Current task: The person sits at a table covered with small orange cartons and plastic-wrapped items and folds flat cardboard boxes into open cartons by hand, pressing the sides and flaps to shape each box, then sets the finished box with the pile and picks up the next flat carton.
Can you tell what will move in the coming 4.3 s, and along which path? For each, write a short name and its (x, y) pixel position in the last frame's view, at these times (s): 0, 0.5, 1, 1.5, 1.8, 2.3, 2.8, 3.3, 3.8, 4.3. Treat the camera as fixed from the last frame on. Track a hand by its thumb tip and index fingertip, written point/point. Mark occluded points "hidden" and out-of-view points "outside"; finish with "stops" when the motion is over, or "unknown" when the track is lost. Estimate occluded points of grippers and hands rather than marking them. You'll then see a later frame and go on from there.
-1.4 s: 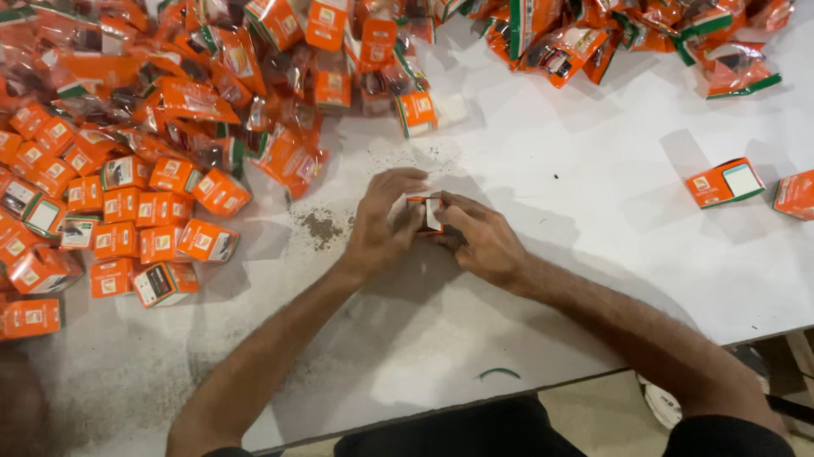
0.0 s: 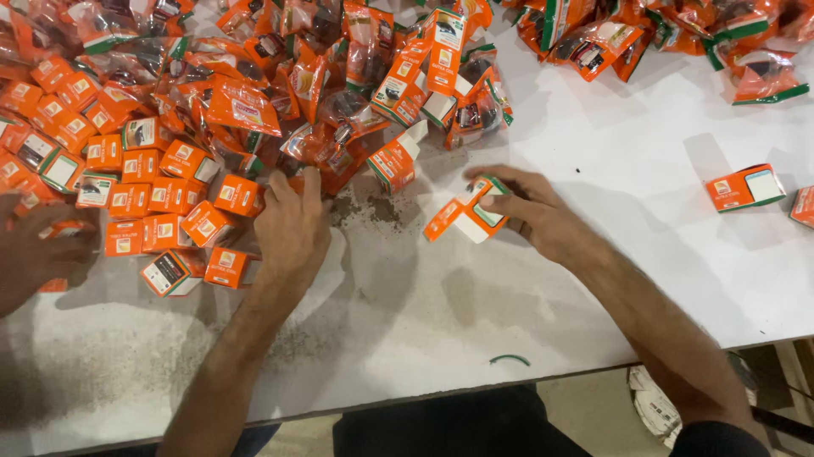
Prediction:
small orange carton: (473, 213) (417, 236) (424, 249) (413, 246) (396, 245) (394, 245) (395, 249) (391, 253) (207, 256) (207, 256)
small orange carton: (394, 163) (394, 163) (394, 163) (394, 163) (394, 163) (394, 163) (394, 163) (394, 163) (394, 163) (406, 232)
orange and green plastic packet: (309, 163) (336, 243) (412, 257) (399, 242) (393, 246) hidden hidden hidden hidden hidden
orange and green plastic packet: hidden (321, 176) (321, 176) (321, 176) (321, 176) (321, 176) (321, 176) (321, 176) (315, 170) (308, 164)
left hand: (327, 202)/(307, 169) (334, 255)/(323, 243) (408, 269)/(399, 259) (402, 241)/(387, 220) (396, 236)/(385, 232) (398, 244)/(402, 235) (388, 265)/(387, 254) (376, 279)/(379, 265) (333, 229)/(318, 195) (299, 202)/(320, 168)
right hand: (479, 204)/(468, 177) (418, 261)/(407, 214) (433, 271)/(398, 227) (420, 270)/(406, 219) (413, 268)/(414, 231) (412, 266)/(402, 242) (416, 269)/(420, 242) (402, 270)/(404, 237) (385, 272)/(386, 238) (401, 253)/(414, 208)

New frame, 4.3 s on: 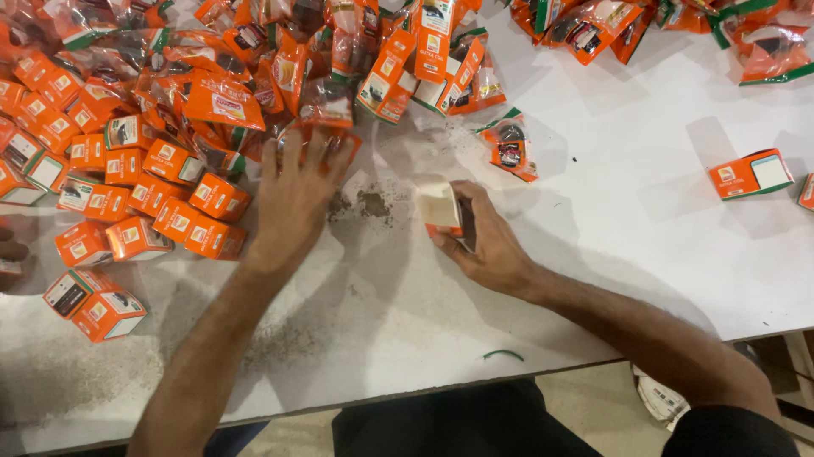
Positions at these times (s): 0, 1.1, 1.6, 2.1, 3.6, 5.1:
small orange carton: (445, 213) (443, 230) (424, 224) (419, 225) (256, 236) (243, 239)
small orange carton: (385, 81) (385, 81) (385, 81) (385, 81) (385, 81) (435, 240)
orange and green plastic packet: (324, 142) (425, 228) (418, 224) hidden hidden hidden
orange and green plastic packet: (507, 145) (507, 145) (507, 145) (507, 145) (507, 145) (414, 241)
left hand: (318, 182)/(343, 142) (432, 235)/(420, 216) (427, 221)/(413, 217) (421, 222)/(416, 220) (344, 220)/(338, 211) (397, 248)/(405, 237)
right hand: (437, 238)/(451, 187) (437, 256)/(435, 209) (440, 257)/(435, 208) (448, 251)/(428, 213) (421, 253)/(435, 202) (438, 262)/(428, 212)

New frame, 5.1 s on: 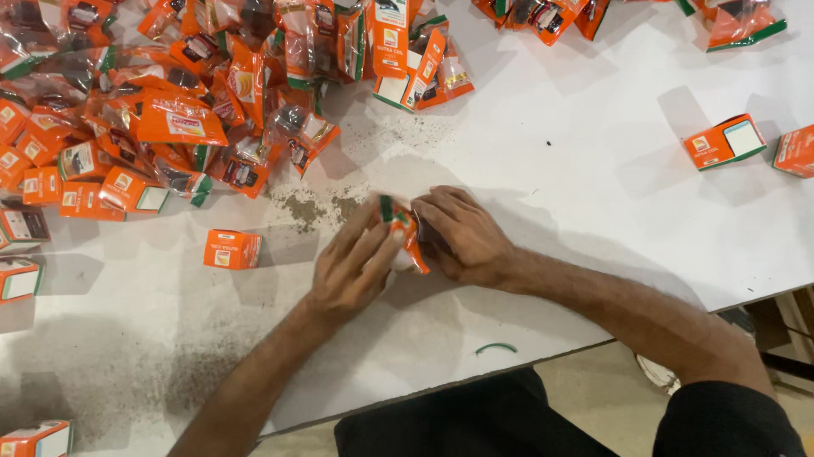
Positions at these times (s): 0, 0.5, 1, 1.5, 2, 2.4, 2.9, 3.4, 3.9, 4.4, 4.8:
small orange carton: (426, 231) (404, 224) (385, 218) (385, 222) (395, 229) (399, 225) (344, 237) (60, 291) stops
small orange carton: (390, 38) (390, 38) (390, 38) (390, 38) (390, 38) (390, 38) (390, 38) (390, 38) (418, 141) (431, 200) (431, 201)
small orange carton: hidden hidden (405, 103) (405, 103) (405, 103) (405, 103) (405, 103) (405, 103) (424, 118) (437, 133) (416, 88)
orange and green plastic packet: (403, 234) (396, 224) (381, 222) hidden hidden hidden hidden hidden hidden hidden hidden
orange and green plastic packet: (303, 132) (303, 132) (303, 132) (303, 132) (303, 132) (303, 132) (303, 132) (303, 132) (303, 132) (308, 167) (332, 231)
left hand: (387, 243)/(393, 230) (392, 221)/(366, 191) (390, 233)/(390, 195) (371, 231)/(377, 208) (393, 248)/(389, 235) (394, 249)/(390, 241) (349, 257)/(354, 222) (321, 148)/(283, 105) (430, 165)/(419, 99) (308, 185)/(314, 145) (349, 236)/(334, 211)
right hand: (431, 252)/(414, 202) (422, 251)/(408, 197) (424, 247)/(397, 212) (415, 246)/(406, 231) (422, 247)/(416, 215) (425, 246)/(413, 212) (405, 262)/(404, 202) (385, 265)/(378, 208) (457, 171)/(419, 157) (458, 168)/(414, 190) (432, 196)/(429, 186)

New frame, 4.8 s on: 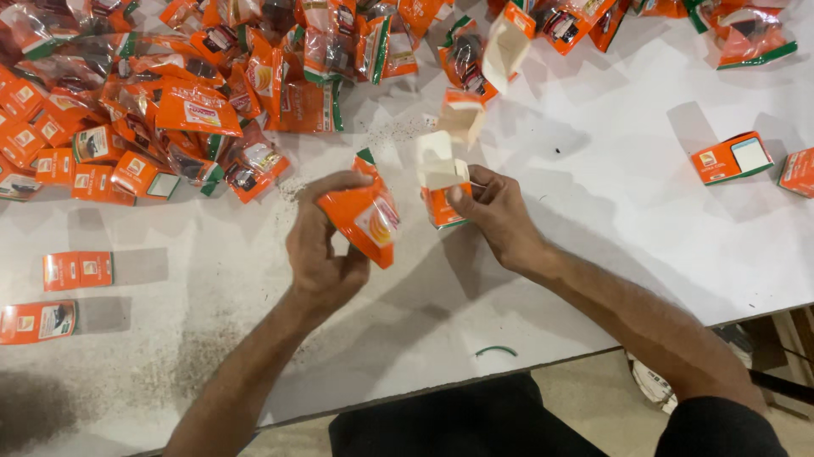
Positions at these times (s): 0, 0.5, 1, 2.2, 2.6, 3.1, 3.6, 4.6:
small orange carton: (446, 198) (440, 219) (431, 217) (415, 222) (421, 220) (213, 241) (152, 231) (152, 231)
small orange carton: (462, 117) (462, 117) (462, 117) (462, 117) (462, 117) (462, 117) (449, 157) (428, 207)
orange and green plastic packet: (364, 213) (426, 229) (417, 212) hidden hidden hidden hidden hidden
orange and green plastic packet: (467, 60) (467, 60) (467, 60) (467, 60) (467, 60) (467, 60) (479, 58) (425, 210)
left hand: (366, 227)/(354, 201) (425, 244)/(411, 221) (414, 216)/(393, 174) (413, 240)/(420, 213) (409, 246)/(407, 234) (337, 217)/(320, 202) (461, 67)/(477, 47) (410, 222)/(419, 197)
right hand: (447, 194)/(443, 184) (427, 242)/(440, 201) (427, 242)/(423, 194) (439, 248)/(432, 221) (442, 247)/(442, 218) (417, 147)/(492, 65) (454, 184)/(466, 133) (438, 234)/(430, 184)

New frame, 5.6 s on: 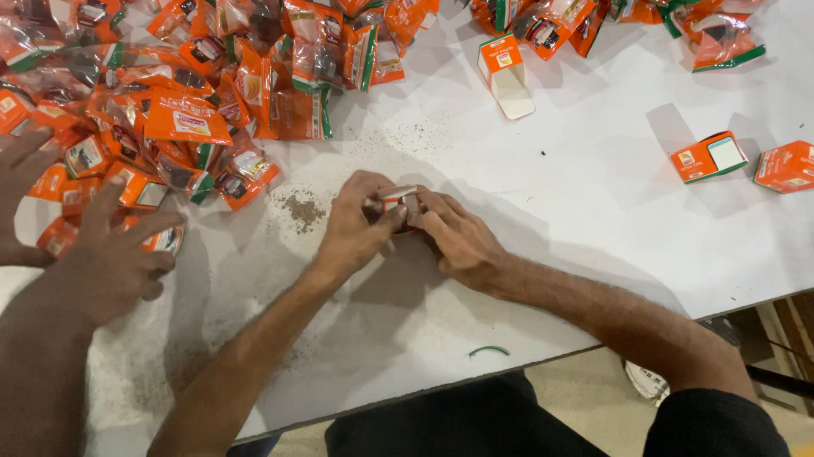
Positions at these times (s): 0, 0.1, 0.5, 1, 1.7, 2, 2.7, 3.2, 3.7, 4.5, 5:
small orange carton: (401, 207) (405, 210) (408, 216) (293, 216) (89, 268) stops
small orange carton: (505, 74) (505, 74) (505, 74) (505, 74) (443, 201) (425, 210) (424, 216) (415, 213) (414, 219) (286, 212) (174, 249)
orange and green plastic packet: (295, 113) (295, 113) (295, 113) (295, 113) (347, 173) (390, 229) (411, 211) (411, 213) hidden hidden hidden
left hand: (398, 212)/(393, 200) (400, 212)/(406, 191) (400, 235)/(401, 223) (319, 233)/(312, 215) (354, 174)/(358, 140) (395, 242)/(376, 235) (410, 206)/(394, 178) (398, 221)/(415, 196) (413, 236)/(420, 210) (326, 232)/(319, 211) (412, 180)/(408, 156)
right hand: (435, 241)/(423, 225) (436, 241)/(420, 222) (436, 243)/(428, 214) (464, 171)/(422, 143) (428, 233)/(438, 181) (428, 238)/(438, 192) (425, 244)/(431, 203) (435, 239)/(425, 213) (436, 237)/(441, 209) (436, 202)/(449, 149) unknown

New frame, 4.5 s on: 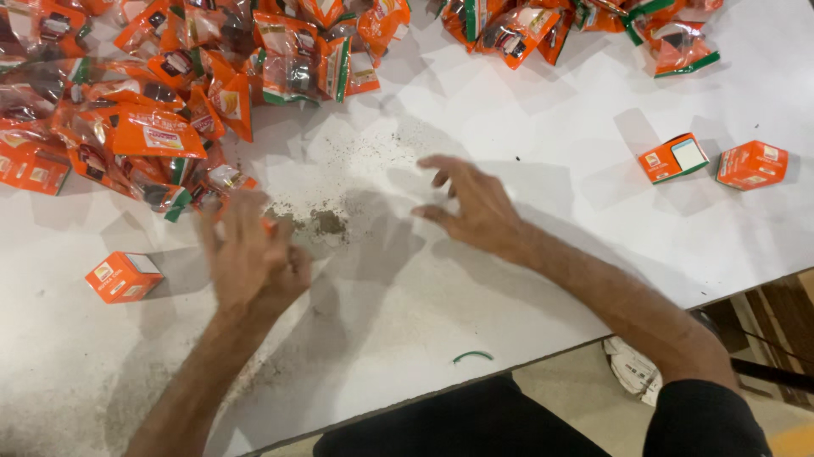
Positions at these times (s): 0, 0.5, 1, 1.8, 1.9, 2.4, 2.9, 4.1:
small orange carton: (265, 226) (149, 268) stops
small orange carton: hidden hidden hidden (417, 206) (414, 212) (412, 226) (421, 229) (396, 227)
orange and green plastic packet: hidden hidden hidden (353, 103) (341, 138) (296, 199) (403, 226) (390, 226)
left hand: (304, 245)/(297, 225) (389, 191)/(384, 168) unknown

